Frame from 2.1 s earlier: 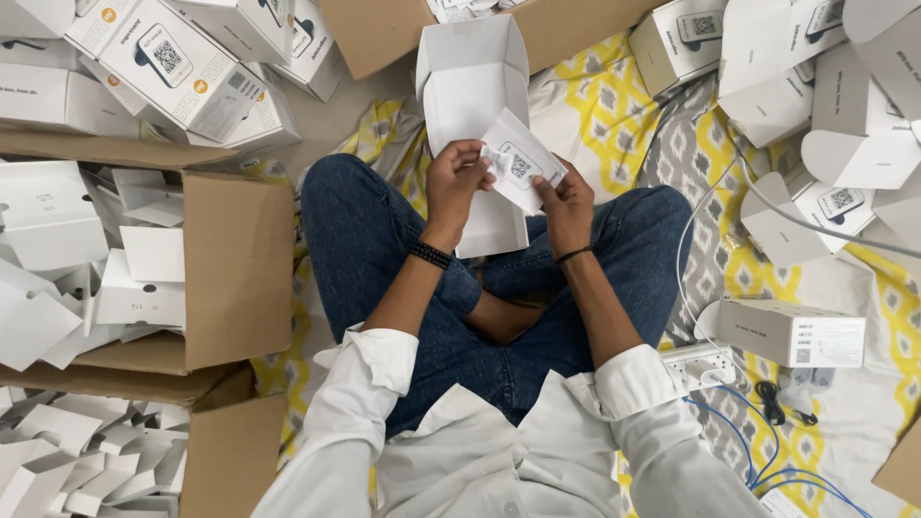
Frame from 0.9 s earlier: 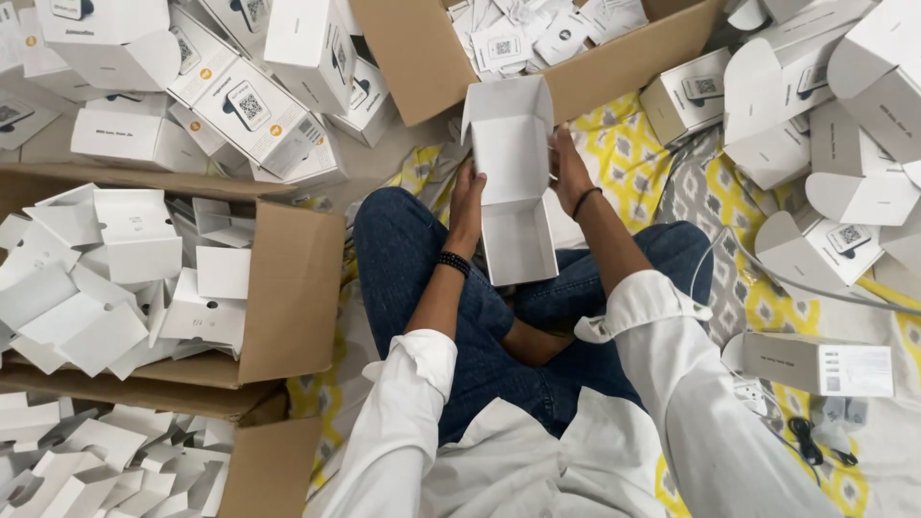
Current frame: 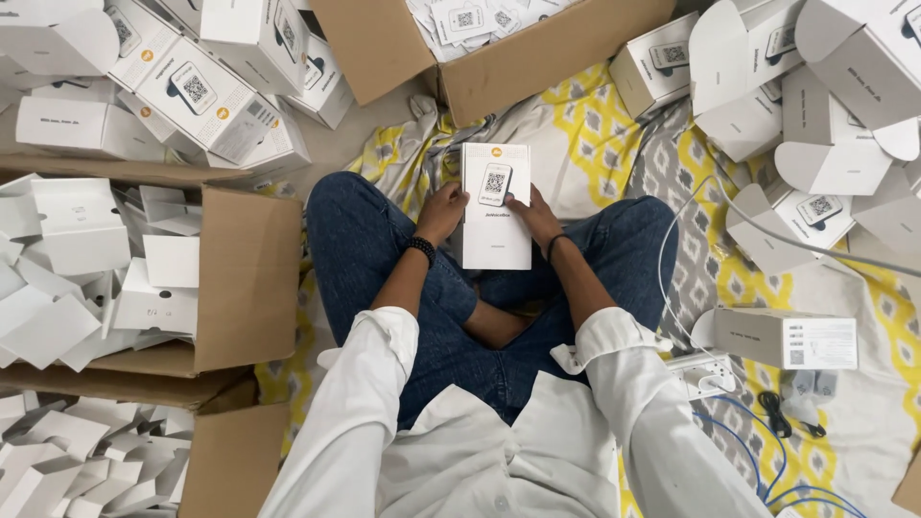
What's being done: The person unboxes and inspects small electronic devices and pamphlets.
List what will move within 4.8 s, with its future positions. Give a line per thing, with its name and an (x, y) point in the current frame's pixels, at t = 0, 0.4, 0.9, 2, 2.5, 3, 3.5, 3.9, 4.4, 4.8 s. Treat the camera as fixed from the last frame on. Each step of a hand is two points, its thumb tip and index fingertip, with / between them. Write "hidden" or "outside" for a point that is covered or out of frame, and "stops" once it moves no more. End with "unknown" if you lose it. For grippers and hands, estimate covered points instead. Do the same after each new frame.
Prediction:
white device box: (497, 206) (466, 164) (64, 160) hidden hidden hidden hidden hidden hidden hidden
white device box: (832, 135) (832, 135) (832, 135) (832, 135) (882, 165) (850, 163) (681, 132) (535, 148) (518, 150) (523, 147)
left hand: (467, 193)/(461, 184) (433, 162)/(415, 137) (14, 300)/(43, 263) (581, 147)/(582, 139) (753, 139)/(746, 132) (804, 171)/(778, 136) (631, 156)/(609, 136) (526, 208)/(495, 140) (484, 168)/(475, 126) (487, 176)/(492, 146)
right hand: (505, 197)/(523, 180) (507, 169)/(504, 138) (142, 110)/(105, 98) (649, 123)/(649, 115) (852, 178)/(895, 181) (835, 185)/(833, 193) (659, 161)/(682, 153) (539, 179)/(563, 144) (537, 214)/(541, 207) (506, 203)/(508, 168)

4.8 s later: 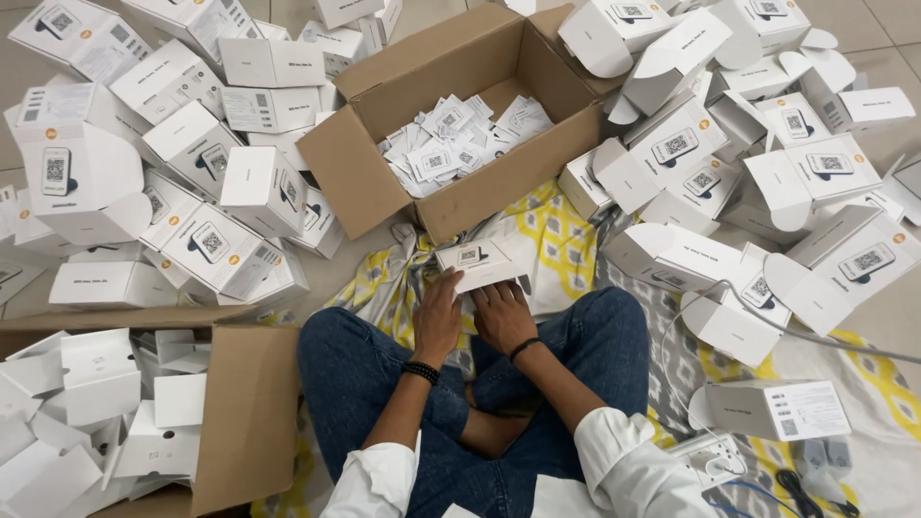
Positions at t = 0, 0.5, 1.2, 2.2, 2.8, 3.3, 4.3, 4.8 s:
white device box: (482, 269) (488, 277) (453, 289) (438, 284) stops
folded white cardboard insert: hidden hidden (466, 311) (338, 282) outside hidden hidden hidden
narrow white cardboard insert: hidden hidden hidden hidden (411, 335) (411, 335) (413, 285) outside
left hand: (457, 296)/(457, 272) (459, 292)/(461, 284) (454, 321)/(459, 292) (364, 314)/(312, 290) outside (313, 308)/(301, 289) (427, 308)/(382, 268) outside
right hand: (479, 316)/(474, 287) (480, 329)/(473, 316) (472, 360)/(467, 357) (376, 333)/(374, 306) (211, 418)/(181, 390) (392, 305)/(386, 295) (439, 306)/(438, 278) outside

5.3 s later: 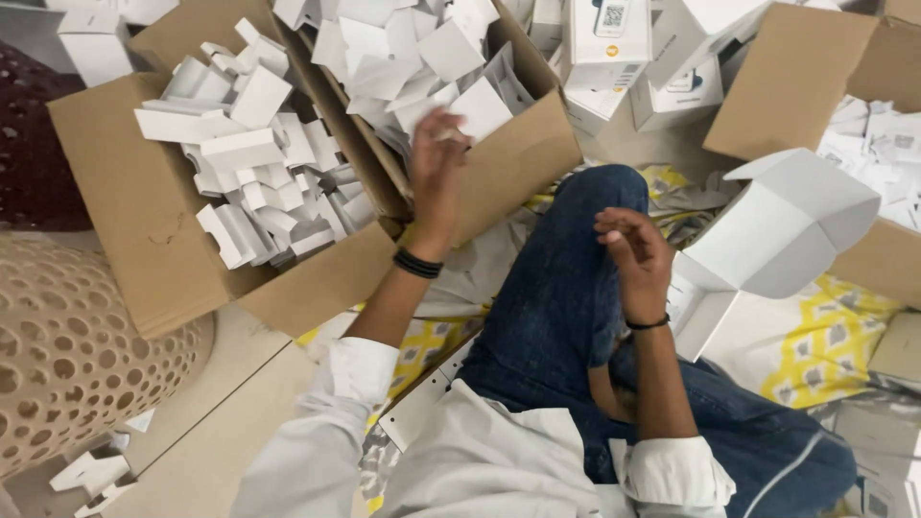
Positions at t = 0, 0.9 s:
left hand: (462, 141)/(445, 112) (677, 320)/(699, 300)
right hand: (611, 232)/(610, 214) (773, 360)/(768, 350)

